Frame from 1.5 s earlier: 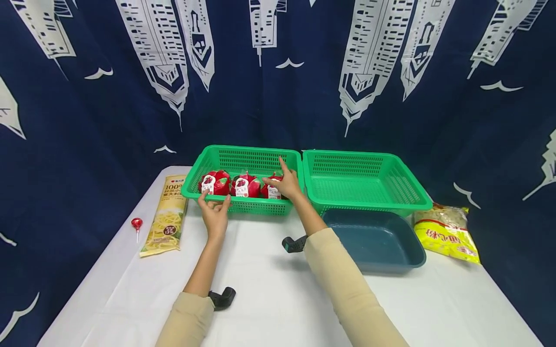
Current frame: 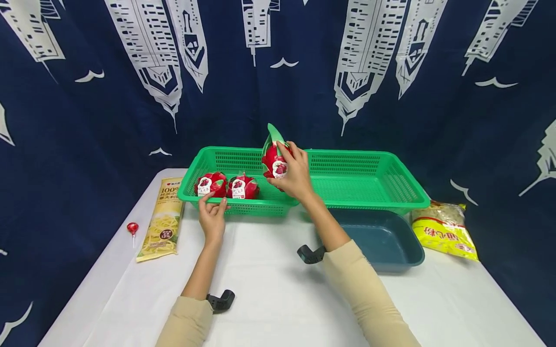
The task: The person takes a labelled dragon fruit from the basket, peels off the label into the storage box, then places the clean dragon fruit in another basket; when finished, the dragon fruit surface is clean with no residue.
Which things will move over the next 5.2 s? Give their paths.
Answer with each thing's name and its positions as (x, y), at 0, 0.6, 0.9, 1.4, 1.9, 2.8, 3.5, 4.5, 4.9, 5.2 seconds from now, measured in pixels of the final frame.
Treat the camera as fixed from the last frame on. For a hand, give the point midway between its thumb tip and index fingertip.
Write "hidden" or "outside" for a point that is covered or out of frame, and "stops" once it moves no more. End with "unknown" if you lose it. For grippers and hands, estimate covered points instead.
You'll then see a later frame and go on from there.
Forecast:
red dragon fruit: (276, 162) (276, 243) (270, 254) (274, 249) (269, 243) (268, 239) stops
white fruit label with red print: (280, 170) (288, 254) (279, 258) (283, 253) (281, 244) (279, 238) (278, 238) (328, 219) (361, 235) (346, 243)
left hand: (225, 195) (227, 197) (227, 197) (228, 197) (224, 194) (279, 238) stops
right hand: (278, 162) (279, 248) (271, 256) (289, 246) (287, 243) (286, 234) (293, 232) (345, 210) (368, 220) (350, 231)

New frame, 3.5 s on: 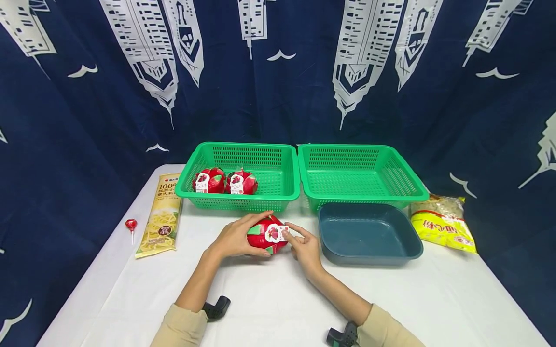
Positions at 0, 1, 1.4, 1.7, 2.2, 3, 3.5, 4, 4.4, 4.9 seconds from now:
red dragon fruit: (267, 235) (267, 234) (268, 234) (268, 233) (267, 233) (267, 235) (263, 240) (319, 175) (362, 136) (361, 167)
white fruit label with red print: (276, 233) (325, 215) (359, 230) (344, 238) stops
left hand: (277, 232) (276, 230) (276, 231) (276, 231) (276, 230) (274, 232) (261, 237) (313, 173) (363, 139) (367, 166)
right hand: (291, 227) (343, 205) (367, 215) (349, 226) (343, 233) (347, 232) (406, 177) (415, 188) stops

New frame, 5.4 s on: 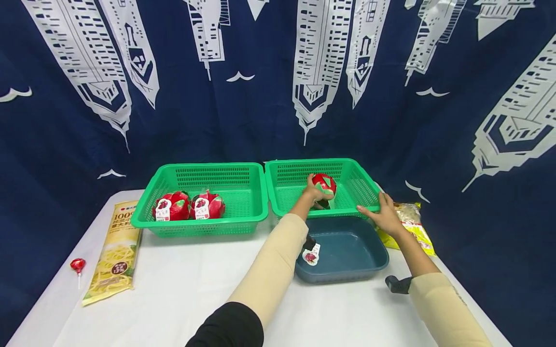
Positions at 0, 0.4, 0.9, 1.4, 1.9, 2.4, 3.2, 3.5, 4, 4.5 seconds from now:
red dragon fruit: (208, 207) (208, 207) (208, 207) (208, 207) (208, 207) (208, 207) (203, 205) (203, 205) (211, 183) (246, 268)
white fruit label with red print: (202, 208) (202, 208) (202, 208) (202, 208) (202, 208) (202, 208) (200, 205) (200, 204) (211, 184) (250, 275)
left hand: (329, 184) (334, 184) (323, 180) (247, 168) (164, 210) (178, 215) stops

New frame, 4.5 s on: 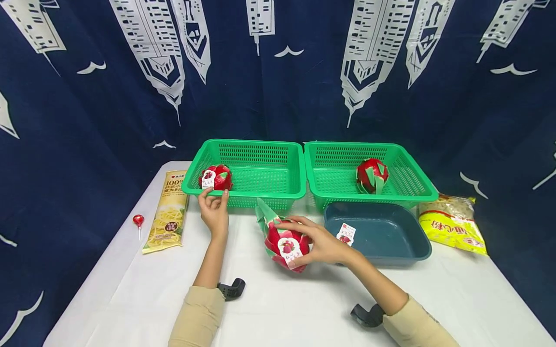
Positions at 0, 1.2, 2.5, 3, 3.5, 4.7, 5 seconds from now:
red dragon fruit: (288, 244) (274, 236) stops
white fruit label with red print: (290, 252) (284, 237) (279, 236) (279, 235) (289, 233) (365, 239) (365, 239)
left hand: (226, 190) (257, 189) (281, 234) stops
right hand: (288, 244) (295, 234) (295, 229) (297, 230) (313, 228) (367, 236) (370, 236)

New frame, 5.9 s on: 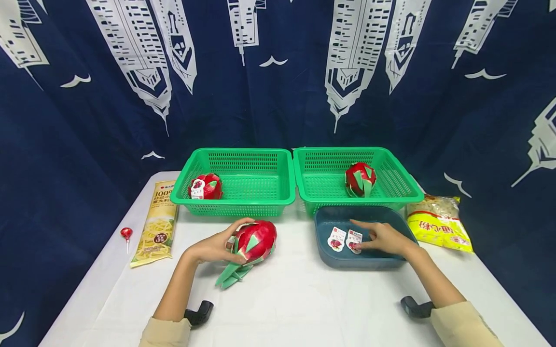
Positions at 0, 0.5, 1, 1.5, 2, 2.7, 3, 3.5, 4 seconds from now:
red dragon fruit: (255, 242) (289, 203) (331, 144) (333, 168) (330, 178) (324, 178) stops
left hand: (257, 241) (285, 201) (334, 146) (340, 168) (335, 175) (305, 164) (209, 159) (187, 198) (200, 199)
right hand: (360, 235) (398, 179) (407, 186) (407, 188) (408, 188) (405, 189) (399, 194) (297, 156) (210, 159)

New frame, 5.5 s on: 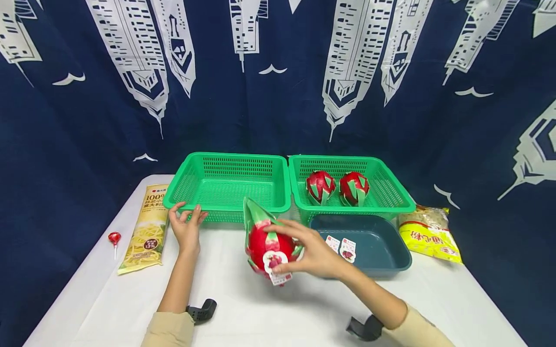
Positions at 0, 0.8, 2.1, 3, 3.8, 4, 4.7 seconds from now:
red dragon fruit: (271, 249) (258, 260) (262, 251) stops
white fruit label with red print: (277, 266) (270, 263) (272, 248) (273, 248) (358, 232) (368, 246) (365, 248)
left hand: (198, 203) (197, 204) (275, 246) stops
right hand: (274, 247) (269, 250) (290, 239) (290, 244) (368, 222) (374, 234) (368, 245)

